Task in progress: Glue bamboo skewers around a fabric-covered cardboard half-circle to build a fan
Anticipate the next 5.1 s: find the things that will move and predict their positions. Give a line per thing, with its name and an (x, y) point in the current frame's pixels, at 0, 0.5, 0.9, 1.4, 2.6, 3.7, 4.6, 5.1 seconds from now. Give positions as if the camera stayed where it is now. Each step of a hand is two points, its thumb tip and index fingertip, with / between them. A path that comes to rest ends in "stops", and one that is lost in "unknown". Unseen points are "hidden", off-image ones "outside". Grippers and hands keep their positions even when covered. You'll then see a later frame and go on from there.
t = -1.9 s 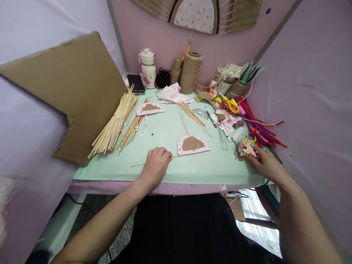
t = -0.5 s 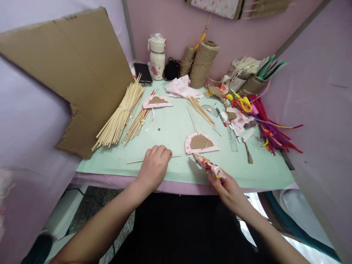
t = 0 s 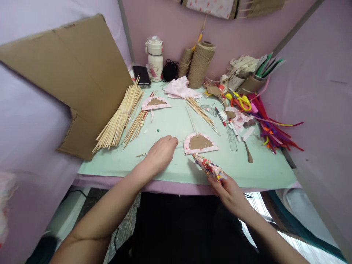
colorful patterned hot glue gun: (210, 167) (207, 171) (206, 171) (205, 171) (204, 172) (206, 171) (207, 171) (225, 163)
single bamboo skewer: (159, 148) (162, 157) (161, 159) (160, 159) (160, 159) (161, 159) (162, 161) (156, 160)
left hand: (174, 145)/(175, 148) (177, 154)/(178, 153) (175, 155)/(175, 158) (174, 156)/(175, 159) (175, 157)/(175, 160) (173, 156)/(174, 160) (172, 158)/(176, 160) (173, 154)/(175, 156)
right hand: (208, 175)/(211, 182) (205, 179)/(199, 173) (204, 179)/(199, 173) (203, 179)/(199, 174) (203, 179)/(200, 178) (204, 178)/(202, 178) (205, 178)/(203, 177) (225, 169)/(222, 160)

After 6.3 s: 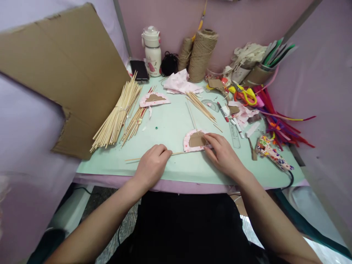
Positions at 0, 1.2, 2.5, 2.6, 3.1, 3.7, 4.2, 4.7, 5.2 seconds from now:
single bamboo skewer: (155, 157) (158, 157) (159, 153) (159, 154) (161, 153) stops
left hand: (169, 154)/(170, 155) (173, 154)/(174, 156) (171, 151)/(173, 153) (172, 151)/(174, 154) (175, 151)/(177, 155) stops
right hand: (206, 147)/(202, 136) (204, 148)/(202, 137) (204, 148)/(200, 138) (204, 149)/(200, 138) (203, 149)/(200, 139) (194, 149)/(192, 150) (194, 148)/(190, 150) (193, 148)/(190, 152) (193, 148)/(194, 150)

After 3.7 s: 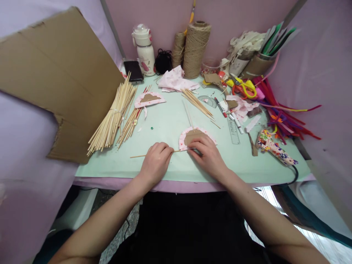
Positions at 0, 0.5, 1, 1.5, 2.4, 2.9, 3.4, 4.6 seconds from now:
pink fabric-edged cardboard half-circle with skewer: (196, 139) (196, 137) (196, 137) (196, 137) (196, 137) (197, 138) (199, 139) (204, 140)

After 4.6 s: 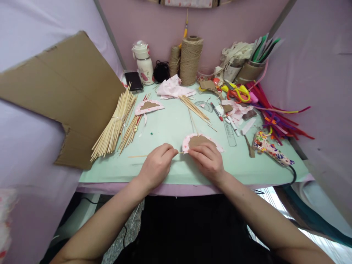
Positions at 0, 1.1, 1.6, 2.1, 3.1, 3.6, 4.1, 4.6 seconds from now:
single bamboo skewer: (156, 155) (156, 153) (151, 162) (155, 166) (154, 165) (157, 157) (152, 161) (152, 160)
pink fabric-edged cardboard half-circle with skewer: (200, 143) (201, 143) (197, 139) (203, 140) (202, 140) (206, 138) (200, 140) (199, 141)
left hand: (173, 153)/(178, 154) (184, 164)/(181, 160) (174, 146)/(178, 144) (183, 151)/(186, 149) (183, 150)/(182, 153) (178, 150)/(178, 157) (185, 151)/(181, 157) (183, 151)/(177, 159)
right hand: (193, 153)/(187, 152) (194, 153)/(187, 152) (195, 165)/(194, 164) (186, 155)/(187, 161) (188, 153)/(188, 159) (191, 151)/(191, 156) (186, 154)/(185, 158) (185, 154)/(185, 160)

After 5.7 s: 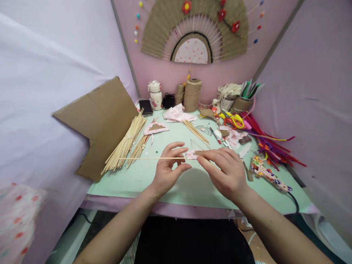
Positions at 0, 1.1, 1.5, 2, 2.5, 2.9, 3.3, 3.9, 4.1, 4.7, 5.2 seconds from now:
single bamboo skewer: (151, 158) (154, 152) (155, 152) (156, 159) (161, 171) (161, 171) (159, 178) stops
pink fabric-edged cardboard half-circle with skewer: (199, 154) (206, 148) (206, 149) (206, 146) (195, 162) (195, 163) (195, 166) stops
left hand: (190, 163)/(187, 151) (183, 147)/(186, 153) (180, 147)/(184, 158) (175, 154)/(178, 160) (183, 183)/(182, 183) (178, 171)/(179, 173) (177, 176)/(178, 179) stops
right hand: (205, 162)/(195, 160) (209, 160)/(201, 160) (208, 161)/(202, 163) (201, 162)/(200, 156) (195, 170)/(190, 171) (190, 170)/(187, 169) (189, 175)/(186, 174) (190, 175)/(187, 176) stops

